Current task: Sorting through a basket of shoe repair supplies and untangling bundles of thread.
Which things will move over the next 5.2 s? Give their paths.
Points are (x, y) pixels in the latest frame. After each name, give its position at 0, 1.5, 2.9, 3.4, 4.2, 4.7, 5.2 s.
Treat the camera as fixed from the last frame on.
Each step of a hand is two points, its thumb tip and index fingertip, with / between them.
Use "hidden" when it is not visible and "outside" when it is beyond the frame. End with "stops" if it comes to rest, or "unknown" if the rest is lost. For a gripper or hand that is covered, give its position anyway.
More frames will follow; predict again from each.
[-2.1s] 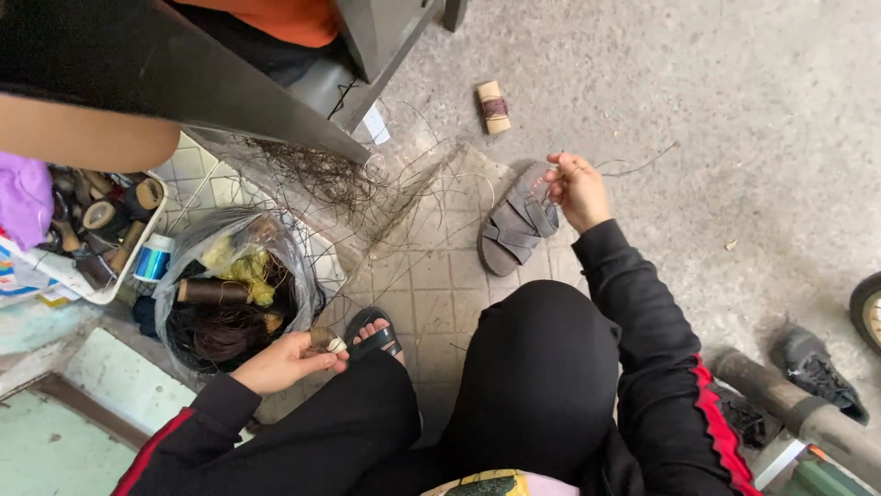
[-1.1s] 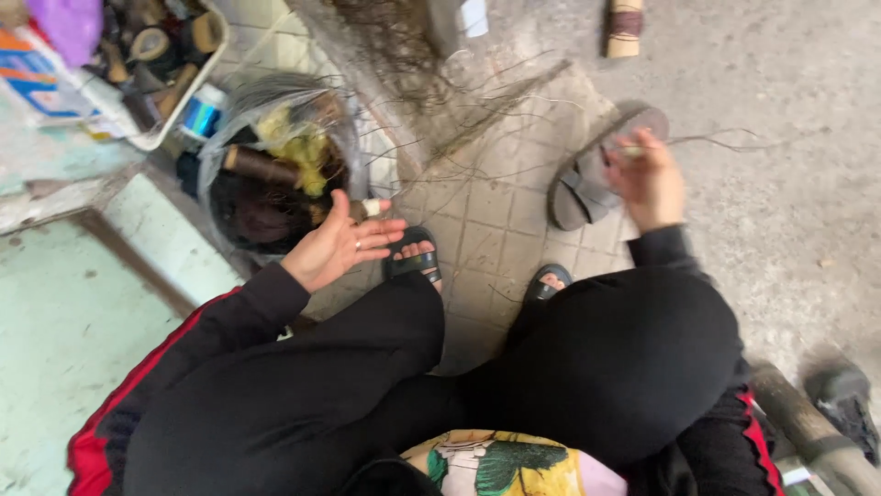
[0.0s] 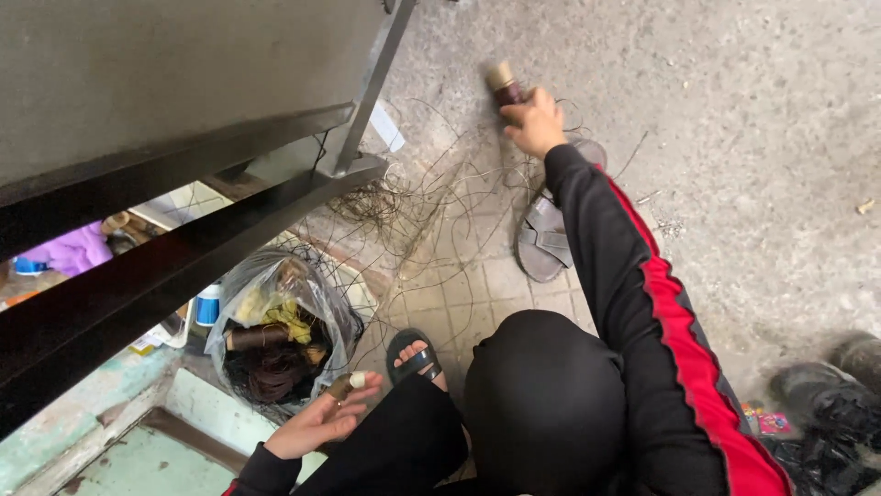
cardboard spool of brown thread: (505, 90) (354, 329) (82, 324) (138, 335) (166, 329) stops
loose thin dark thread strands: (523, 154) (441, 266) hidden (507, 205) (392, 335) (390, 309) (324, 332)
long looped hank of dark brown thread: hidden hidden hidden hidden (296, 451) (296, 451) outside
left hand: (354, 418)/(373, 375) (336, 346)/(331, 326) (103, 349)/(88, 334) (109, 366)/(131, 375) (449, 370)/(456, 322) (350, 437)/(371, 434) outside
right hand: (505, 133)/(499, 116) (424, 306)/(411, 303) (524, 193)/(533, 193) (529, 204)/(527, 212) (361, 362)/(351, 350) (375, 276)/(373, 293) (313, 310)/(315, 312)

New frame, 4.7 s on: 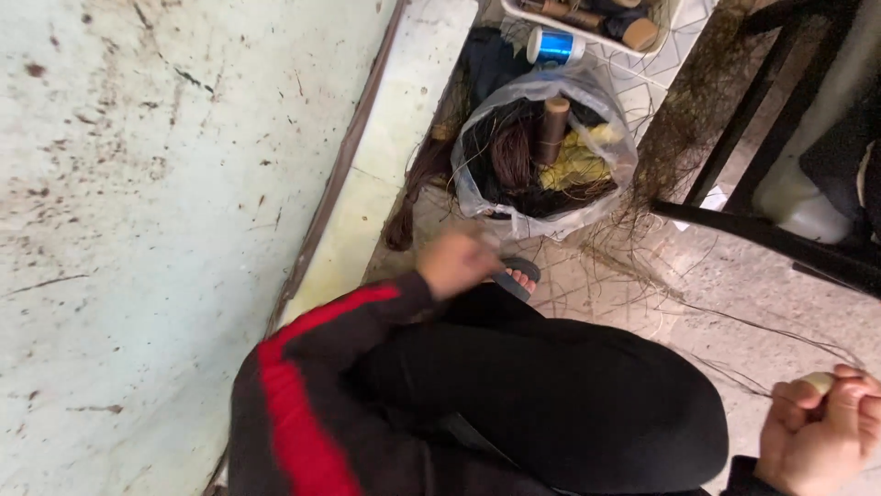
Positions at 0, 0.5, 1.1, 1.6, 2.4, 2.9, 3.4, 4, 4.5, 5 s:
loose thin dark thread strands: (771, 361) (784, 327) (773, 322) (766, 312) (748, 330) (709, 339) (812, 386) (817, 413) (794, 406) (786, 403)
long looped hank of dark brown thread: (420, 179) (367, 44) outside outside (464, 55) stops
left hand: (497, 260)/(486, 272) (346, 41)/(352, 24) outside outside (547, 298)/(524, 291) (640, 297)/(635, 249) (599, 187)/(566, 210) (540, 162)/(543, 134) (541, 283)/(521, 274) (573, 257)/(551, 242)
right hand: (850, 376)/(843, 380) (838, 336)/(836, 338) (822, 325)/(812, 317) (817, 318)/(808, 312) (792, 330)/(784, 328) (728, 349)/(743, 366) outside outside (862, 457)/(840, 466) (861, 456)/(847, 460)

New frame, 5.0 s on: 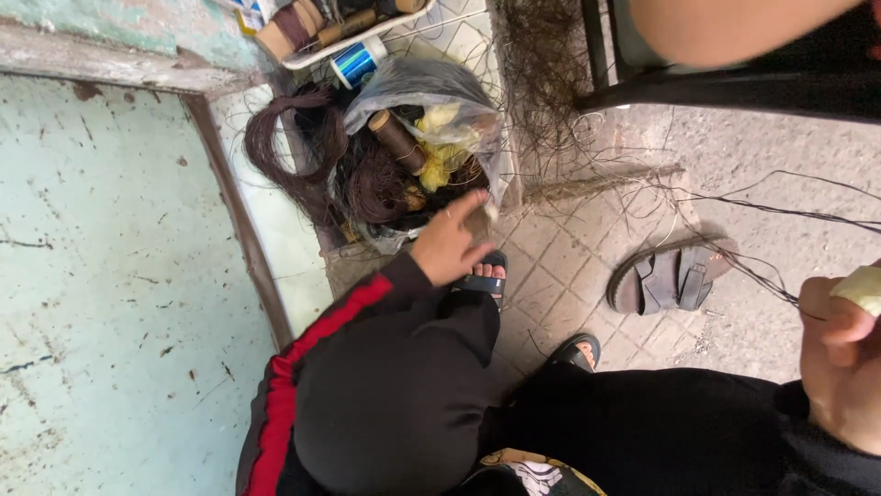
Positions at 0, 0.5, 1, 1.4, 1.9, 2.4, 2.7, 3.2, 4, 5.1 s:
loose thin dark thread strands: (764, 276) (758, 275) (542, 253) hidden hidden hidden hidden hidden hidden hidden
tangled bundle of reddish-brown thread: (374, 190) (374, 190) (374, 190) (399, 160) (411, 169) (408, 179) (397, 170) (403, 173) (411, 172) (404, 177)
clear plastic bag of thread supplies: (418, 156) (418, 156) (418, 156) (403, 147) (405, 150) (405, 153) (402, 148) (405, 151) stops
left hand: (492, 241)/(472, 236) (461, 206)/(438, 166) (433, 192)/(431, 177) (357, 156)/(333, 145) (370, 171)/(376, 160) (379, 170)/(371, 153) (349, 163)/(340, 151) (346, 166)/(333, 143) (369, 158)/(354, 148) (412, 153)/(404, 144)
right hand: (880, 296)/(867, 309) (856, 299)/(859, 310) (553, 259)/(522, 230) (505, 179)/(472, 157) (485, 189)/(463, 170) (470, 205)/(432, 175) (483, 188)/(461, 158) (480, 189)/(462, 162) (503, 186)/(484, 155) (506, 197)/(485, 169)

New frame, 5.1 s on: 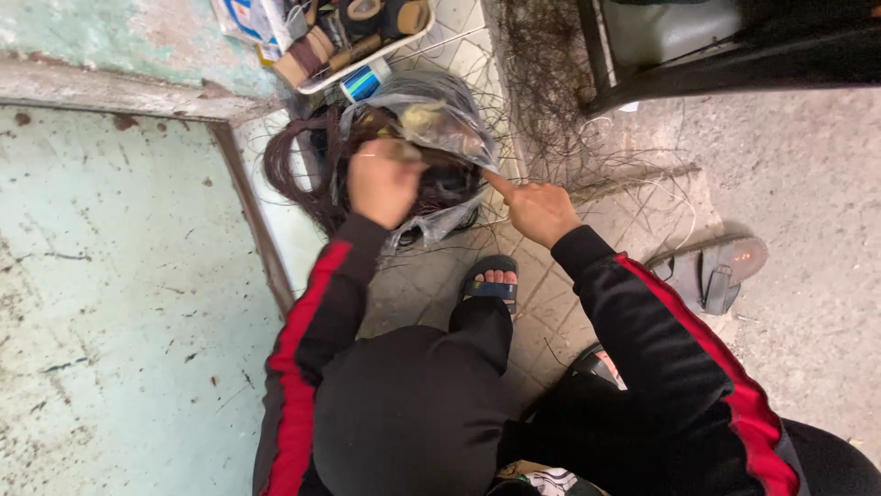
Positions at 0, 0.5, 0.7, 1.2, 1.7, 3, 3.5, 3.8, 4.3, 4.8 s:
tangled bundle of reddish-brown thread: (413, 186) (395, 182) (409, 186) (409, 175) (424, 178) (412, 186) (479, 176) (478, 196) (470, 168) (491, 117)
left hand: (420, 163)/(411, 155) (338, 146)/(324, 148) (372, 155)/(349, 139) (346, 175)/(336, 174) (396, 189)/(384, 178) (347, 172)/(323, 164) (472, 184)/(463, 157) (472, 189)/(469, 177) (464, 171)/(474, 183) (414, 163)/(405, 155)
right hand: (514, 201)/(492, 174) (498, 199)/(479, 166) (485, 214)/(460, 188) (498, 211)/(483, 189) (495, 214)/(487, 198) (499, 193)/(487, 180) (493, 179)/(458, 122) (477, 207)/(459, 197) (513, 176)/(479, 144) (632, 67)/(609, 75)

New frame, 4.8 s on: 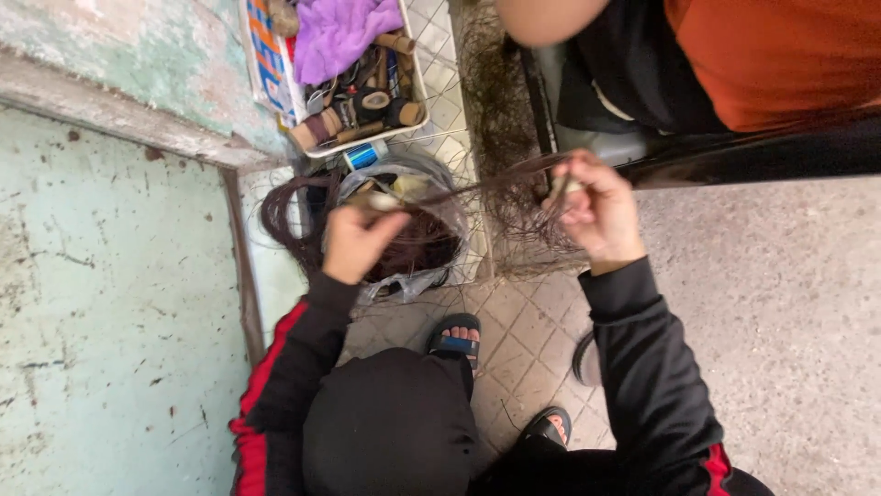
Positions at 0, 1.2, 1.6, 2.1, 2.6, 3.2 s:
loose thin dark thread strands: hidden hidden hidden hidden (750, 321) (655, 396)
tangled bundle of reddish-brown thread: (475, 186) (434, 177) (425, 225) (341, 210) (426, 226) (426, 226)
left hand: (409, 215)/(401, 208) (369, 191)/(398, 191) (438, 254)/(433, 210) (278, 184)/(253, 165) (411, 225)/(397, 210) (479, 257)/(495, 244)
right hand: (575, 164)/(560, 168) (540, 174)/(529, 171) (443, 218)/(438, 212) (559, 232)/(532, 203) (838, 399)/(805, 359) (764, 487)/(733, 442)

